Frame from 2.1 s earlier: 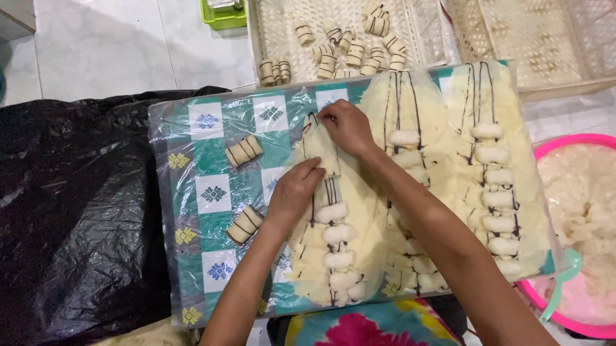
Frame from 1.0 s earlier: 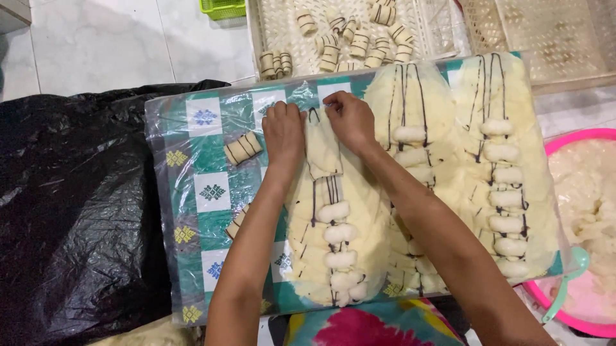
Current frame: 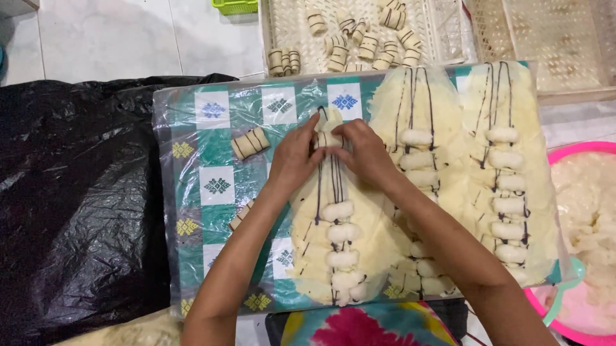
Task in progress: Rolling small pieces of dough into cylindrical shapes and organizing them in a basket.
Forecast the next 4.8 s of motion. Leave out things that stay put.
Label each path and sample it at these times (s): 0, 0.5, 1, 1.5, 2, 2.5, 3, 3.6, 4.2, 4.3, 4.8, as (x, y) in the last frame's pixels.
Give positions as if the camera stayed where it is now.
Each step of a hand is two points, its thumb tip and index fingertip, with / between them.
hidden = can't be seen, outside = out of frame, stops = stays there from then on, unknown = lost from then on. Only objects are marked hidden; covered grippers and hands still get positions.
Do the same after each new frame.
chocolate-striped dough roll: (328, 139) (339, 111) (288, 122) stops
chocolate-striped dough roll: (338, 211) (338, 211) (338, 211) (342, 232) (341, 234) (342, 214) (332, 204) (335, 214) (341, 216) (341, 213) (341, 205)
left hand: (322, 150)/(317, 114) (326, 114)/(327, 80) (314, 170)/(310, 157) (329, 227)/(323, 229) (329, 222)/(323, 225) (321, 205)/(314, 184) (308, 199)/(296, 210) (304, 204)/(298, 213) (330, 219)/(339, 199) (335, 214)/(344, 200) (335, 211)/(339, 205)
right hand: (331, 149)/(332, 133) (350, 107)/(344, 97) (365, 214)/(361, 206) (362, 225)/(364, 220) (353, 217)/(359, 213) (349, 200)/(351, 184) (373, 195)/(388, 203) (373, 205)/(382, 208) (337, 221)/(340, 215) (342, 224)/(346, 219) (348, 156)/(341, 151)

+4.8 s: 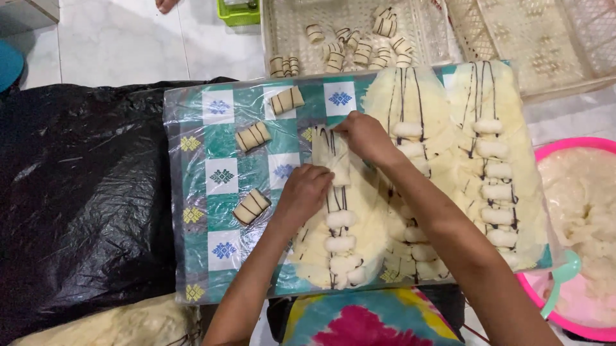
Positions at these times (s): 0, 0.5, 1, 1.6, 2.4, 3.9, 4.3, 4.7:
chocolate-striped dough roll: (335, 171) (335, 171) (335, 170) (328, 155) (323, 129) (320, 100) stops
chocolate-striped dough roll: (341, 219) (341, 219) (341, 219) (341, 219) (341, 219) (339, 208) (332, 193) (336, 190)
left hand: (330, 181)/(334, 176) (332, 181)/(336, 175) (326, 183)/(328, 178) (324, 160)/(323, 155) (314, 127)/(303, 99) (328, 218)/(325, 216) (314, 180)/(312, 172) (336, 207)/(328, 176)
right hand: (342, 134)/(335, 130) (340, 127)/(337, 125) (339, 131)/(336, 128) (336, 168)/(335, 151) (331, 129)/(332, 118) (360, 218)/(360, 213) (347, 176)/(348, 173) (346, 210)/(346, 185)

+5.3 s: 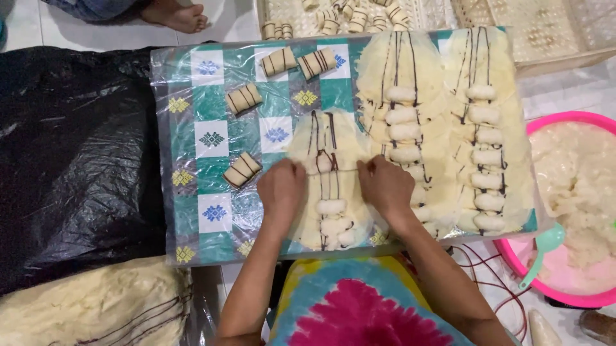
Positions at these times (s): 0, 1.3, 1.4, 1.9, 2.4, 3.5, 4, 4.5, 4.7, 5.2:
chocolate-striped dough roll: (326, 162) (329, 157) (330, 154) (325, 142) (332, 109) (291, 96) stops
chocolate-striped dough roll: (331, 207) (331, 207) (331, 207) (331, 207) (331, 207) (338, 212) (344, 189) (336, 187) (337, 184) (344, 184)
left hand: (301, 165)/(293, 178) (324, 175)/(325, 170) (327, 179)/(326, 168) (319, 158)/(321, 121) (326, 122)/(334, 94) (329, 214)/(322, 211) (346, 207)/(345, 177) (312, 194)/(308, 164) (305, 186)/(294, 203) (344, 195)/(337, 191)
right hand: (357, 168)/(370, 174) (329, 127)/(327, 123) (336, 121)/(332, 116) (330, 142)/(329, 131) (341, 109)/(336, 100) (346, 218)/(354, 214) (350, 175)/(350, 164) (357, 194)/(357, 172) (362, 193)/(378, 206) (363, 186)/(370, 180)

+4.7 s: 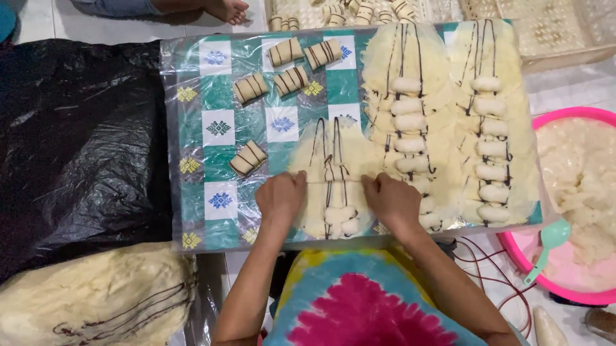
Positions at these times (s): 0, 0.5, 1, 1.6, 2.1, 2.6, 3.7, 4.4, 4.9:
chocolate-striped dough roll: (336, 173) (342, 171) (338, 163) (335, 161) (332, 150) (336, 122) (321, 91) stops
chocolate-striped dough roll: (339, 214) (339, 214) (339, 214) (339, 214) (339, 214) (339, 214) (338, 207) (336, 189) (340, 189)
left hand: (305, 175)/(293, 192) (343, 182)/(336, 178) (335, 179)/(338, 176) (332, 183)/(333, 172) (323, 165)/(327, 131) (331, 126)/(340, 105) (327, 205)/(318, 209) (328, 188)/(326, 172) (336, 214)/(336, 180)
right hand: (361, 182)/(377, 195) (361, 174)/(369, 168) (351, 146)/(352, 147) (339, 136)/(338, 132) (338, 151)/(338, 137) (360, 128)/(356, 117) (357, 206)/(360, 203) (342, 198)/(343, 182) (348, 205)/(346, 181)

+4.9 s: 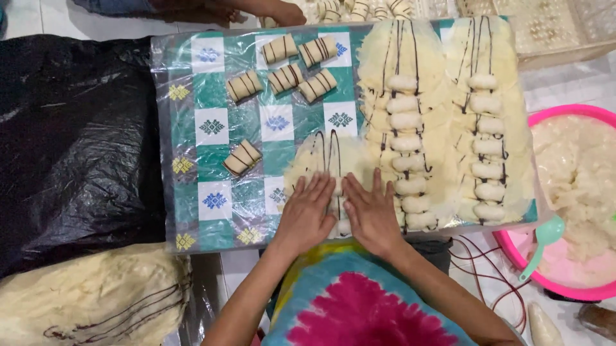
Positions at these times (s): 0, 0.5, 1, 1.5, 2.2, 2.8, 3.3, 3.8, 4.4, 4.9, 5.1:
left hand: (333, 212)/(334, 178) (307, 190)/(293, 208) (342, 200)/(334, 196) (318, 167)/(322, 155) (350, 189)/(343, 179) (343, 198)/(346, 182) (352, 201)/(334, 189) (346, 176)/(337, 179) (335, 183)/(325, 177) (346, 211)/(342, 186) (333, 200)/(335, 184)
right hand: (346, 203)/(344, 179) (364, 193)/(378, 207) (360, 192)/(366, 189) (365, 191)/(368, 192) (365, 191)/(371, 191) (355, 199)/(362, 194) (360, 160)/(364, 165) (347, 142)/(344, 136) (346, 146)/(344, 140) (351, 178)/(349, 165) (342, 207)/(342, 180)

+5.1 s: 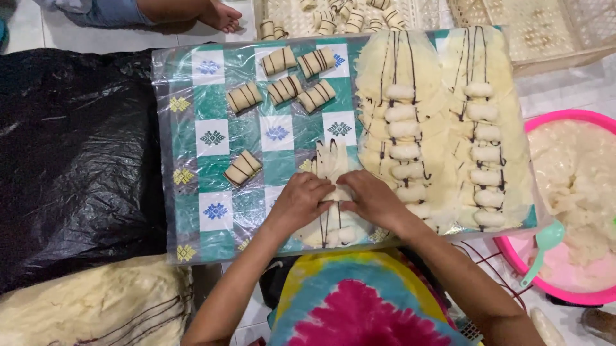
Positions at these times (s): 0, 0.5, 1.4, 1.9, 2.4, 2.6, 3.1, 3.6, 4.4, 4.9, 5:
chocolate-striped dough roll: (337, 190) (331, 163) (328, 117) (285, 124) stops
chocolate-striped dough roll: (341, 235) (341, 235) (341, 235) (335, 227) (336, 225) (330, 203) (334, 206) (336, 207) (333, 195) stops
left hand: (333, 202)/(334, 186) (323, 177)/(327, 140) (320, 130)/(325, 107) (327, 240)/(322, 236) (328, 233)/(320, 231) (326, 207)/(319, 193) (348, 237)/(320, 203) (319, 214)/(312, 212) (336, 220)/(341, 212) stops
right hand: (341, 208)/(340, 182) (338, 168)/(342, 155) (367, 169)/(363, 162) (350, 238)/(353, 232) (350, 228)/(356, 223) (339, 198)/(346, 194) (349, 226)/(348, 198) (362, 209)/(374, 213) (354, 186)/(358, 186) (334, 165)/(332, 162) (334, 166)/(333, 162)

